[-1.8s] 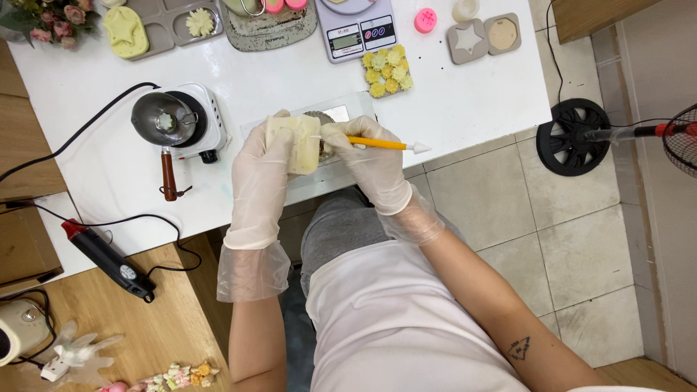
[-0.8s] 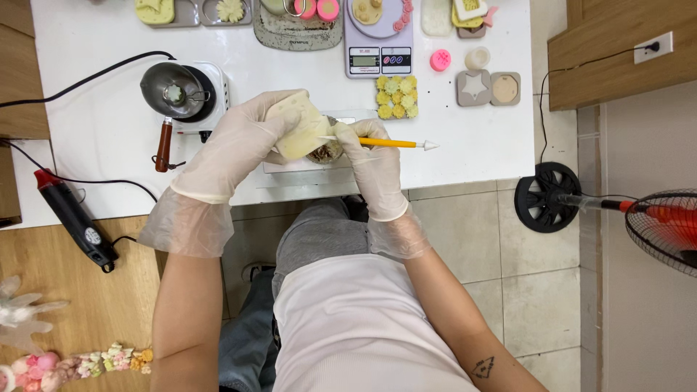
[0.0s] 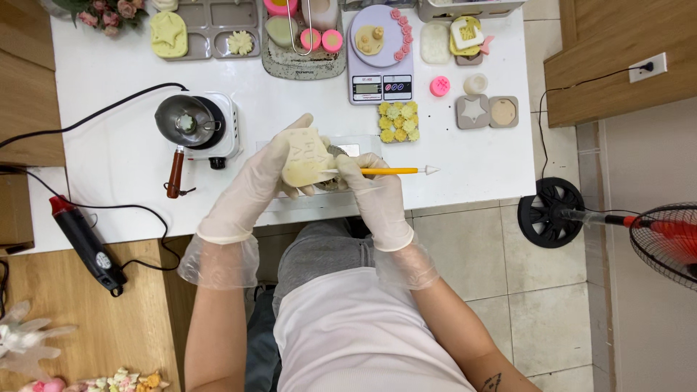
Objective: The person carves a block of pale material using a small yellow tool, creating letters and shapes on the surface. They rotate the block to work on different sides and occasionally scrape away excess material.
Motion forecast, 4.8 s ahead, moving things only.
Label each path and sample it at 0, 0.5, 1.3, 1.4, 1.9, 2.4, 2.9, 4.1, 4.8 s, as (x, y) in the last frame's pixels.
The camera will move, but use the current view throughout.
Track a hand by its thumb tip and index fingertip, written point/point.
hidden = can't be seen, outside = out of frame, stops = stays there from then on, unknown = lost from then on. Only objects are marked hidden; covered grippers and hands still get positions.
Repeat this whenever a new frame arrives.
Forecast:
pale cream carved block: (306, 158) (303, 143) (305, 148) (309, 146) (316, 149) (320, 139) (318, 138) (317, 143) (319, 147)
yellow carving tool with white tips: (379, 171) (373, 166) (393, 177) (391, 173) (387, 155) (389, 150) (377, 142) (350, 142) (348, 140)
left hand: (284, 139)/(311, 120) (272, 131)/(311, 93) (279, 95)/(339, 109) (286, 95)/(342, 108) (297, 100)/(347, 121) (299, 100)/(350, 114) (307, 98)/(345, 110) (310, 111)/(332, 114) (312, 111)/(336, 115)
right hand: (342, 161)/(343, 170) (338, 154)/(337, 166) (356, 161)/(352, 162) (352, 158)/(351, 161) (345, 147)/(346, 156) (346, 142)/(349, 149) (337, 137)/(339, 144) (318, 148)/(332, 155) (321, 143)/(334, 150)

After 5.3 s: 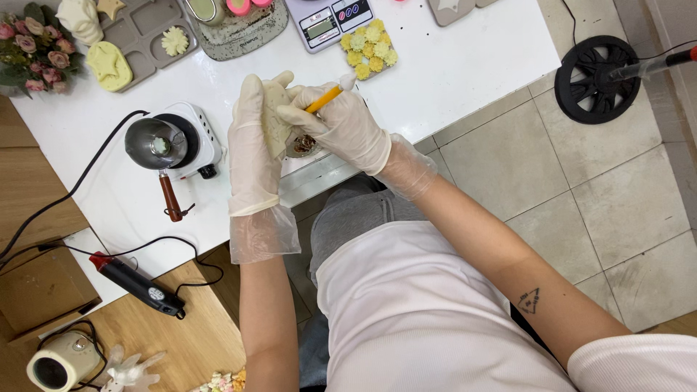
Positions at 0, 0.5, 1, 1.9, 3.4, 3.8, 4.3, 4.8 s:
yellow carving tool with white tips: (317, 105) (320, 107) (315, 112) (326, 97) (324, 97) (318, 107) (315, 110) (305, 113)
left hand: (246, 82)/(284, 76) (245, 84)/(285, 78) (245, 82)/(286, 79) (243, 78)/(286, 76) (244, 78)/(288, 78) (247, 79)/(288, 79) (255, 75)/(289, 77) (261, 76)/(293, 84)
right hand: (289, 116)/(284, 112) (291, 123)/(286, 115) (282, 121)/(302, 122) (290, 106)/(295, 116) (289, 107)/(303, 122) (283, 119)/(311, 121) (279, 124)/(302, 118) (278, 128)/(298, 120)

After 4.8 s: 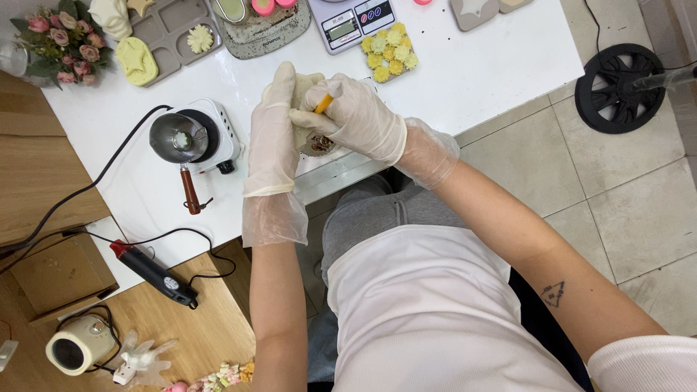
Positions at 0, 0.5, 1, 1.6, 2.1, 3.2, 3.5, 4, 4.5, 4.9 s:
pale cream carved block: (302, 102) (303, 103) (305, 114) (306, 119) (301, 111) (280, 114) (282, 116) (282, 116) (282, 117) (281, 112)
yellow carving tool with white tips: (321, 107) (325, 90) (331, 82) (325, 87) (337, 80) (364, 140) (367, 137) (365, 142) (362, 146) (375, 124)
left hand: (280, 69)/(310, 78) (281, 73)/(307, 83) (280, 71)/(309, 79) (280, 69)/(311, 76) (271, 69)/(310, 70) (224, 108)/(267, 62) (223, 110)/(274, 67) (223, 109)/(283, 70) (224, 111)/(287, 73) (218, 105)/(286, 65)
right hand: (294, 120)/(314, 114) (295, 111)/(306, 109) (296, 103)/(309, 111) (295, 107)/(305, 104) (300, 101)/(318, 114) (322, 133)/(322, 119) (322, 131)/(322, 119) (321, 136)/(324, 121) (320, 137)/(322, 124) (329, 124)/(329, 116)

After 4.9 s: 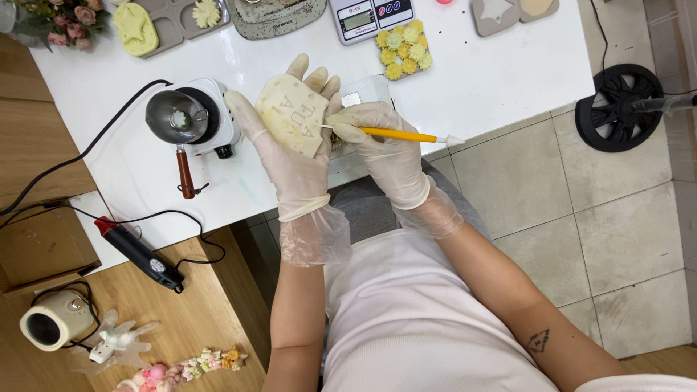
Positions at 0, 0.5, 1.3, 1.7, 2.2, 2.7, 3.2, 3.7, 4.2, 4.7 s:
pale cream carved block: (292, 114) (293, 111) (293, 111) (294, 108) (302, 109) (294, 109) (296, 109) (296, 104) stops
yellow carving tool with white tips: (390, 134) (390, 125) (385, 127) (382, 124) (386, 113) (388, 130) (380, 138) (370, 130) (374, 124) (376, 144)
left hand: (224, 105)/(300, 63) (226, 100)/(305, 61) (231, 99)/(306, 61) (230, 96)/(309, 59) (255, 98)/(323, 58) (233, 105)/(299, 54) (236, 91)/(307, 61) (244, 65)/(312, 60) (251, 61)/(320, 59) (250, 65)/(315, 60)
right hand: (340, 130)/(341, 122) (343, 122)/(345, 114) (339, 125)/(342, 118) (336, 123)/(339, 117) (338, 119)/(338, 116) (339, 125)/(342, 118) (331, 135)/(331, 119) (330, 138)/(324, 124) (325, 132)/(326, 118) (328, 138)/(322, 124)

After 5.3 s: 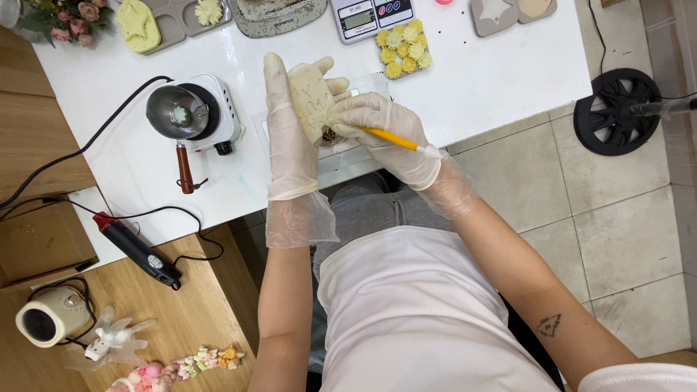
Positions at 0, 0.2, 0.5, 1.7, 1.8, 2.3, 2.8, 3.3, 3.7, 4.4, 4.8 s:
yellow carving tool with white tips: (382, 135) (387, 130) (382, 132) (385, 116) (386, 116) (382, 119) (380, 130) (384, 135) (385, 126) (405, 124) (390, 157)
left hand: (267, 64)/(325, 59) (267, 63)/(325, 58) (264, 57)/(329, 58) (263, 61)/(321, 54) (262, 57)/(314, 52) (270, 55)/(333, 55) (272, 50)/(335, 54) (249, 70)/(318, 50) (248, 72)/(316, 48) stops
right hand: (340, 133)/(333, 118) (338, 126)/(338, 113) (337, 131)/(331, 118) (339, 116)/(342, 113) (338, 116)/(339, 113) (339, 118)/(340, 110) (337, 130)/(334, 123) (342, 128)/(342, 116) (347, 121)/(347, 121) (363, 119)/(368, 124) (350, 142)/(351, 126)

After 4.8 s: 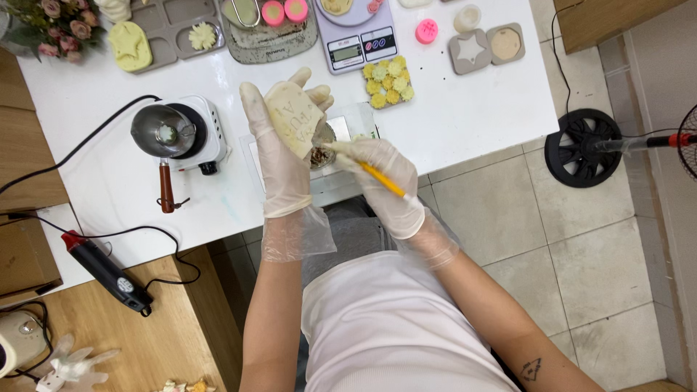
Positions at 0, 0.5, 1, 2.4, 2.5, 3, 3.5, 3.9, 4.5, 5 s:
pale cream carved block: (294, 118) (291, 118) (287, 118) (290, 117) (291, 119) (291, 118) (294, 115) (295, 110) (310, 112) (315, 113)
yellow carving tool with white tips: (377, 175) (388, 182) (370, 156) (376, 160) (377, 159) (373, 157) (372, 155) (383, 136) (382, 156) (386, 149)
left hand: (240, 95)/(307, 75) (236, 95)/(303, 73) (226, 97)/(293, 70) (232, 106)/(295, 71) (231, 106)/(296, 71) (233, 107)/(296, 74) (237, 101)/(299, 71) (238, 91)/(305, 64) (258, 81)/(332, 64) (271, 79)/(343, 68)
right hand: (338, 161)/(339, 146) (357, 166)/(359, 154) (332, 143)/(330, 135) (333, 139)/(333, 133) (332, 139)/(333, 133) (331, 139)/(336, 137) (332, 138)/(337, 139) (337, 126)/(338, 130) (341, 140)/(342, 127) (344, 141)/(342, 125)

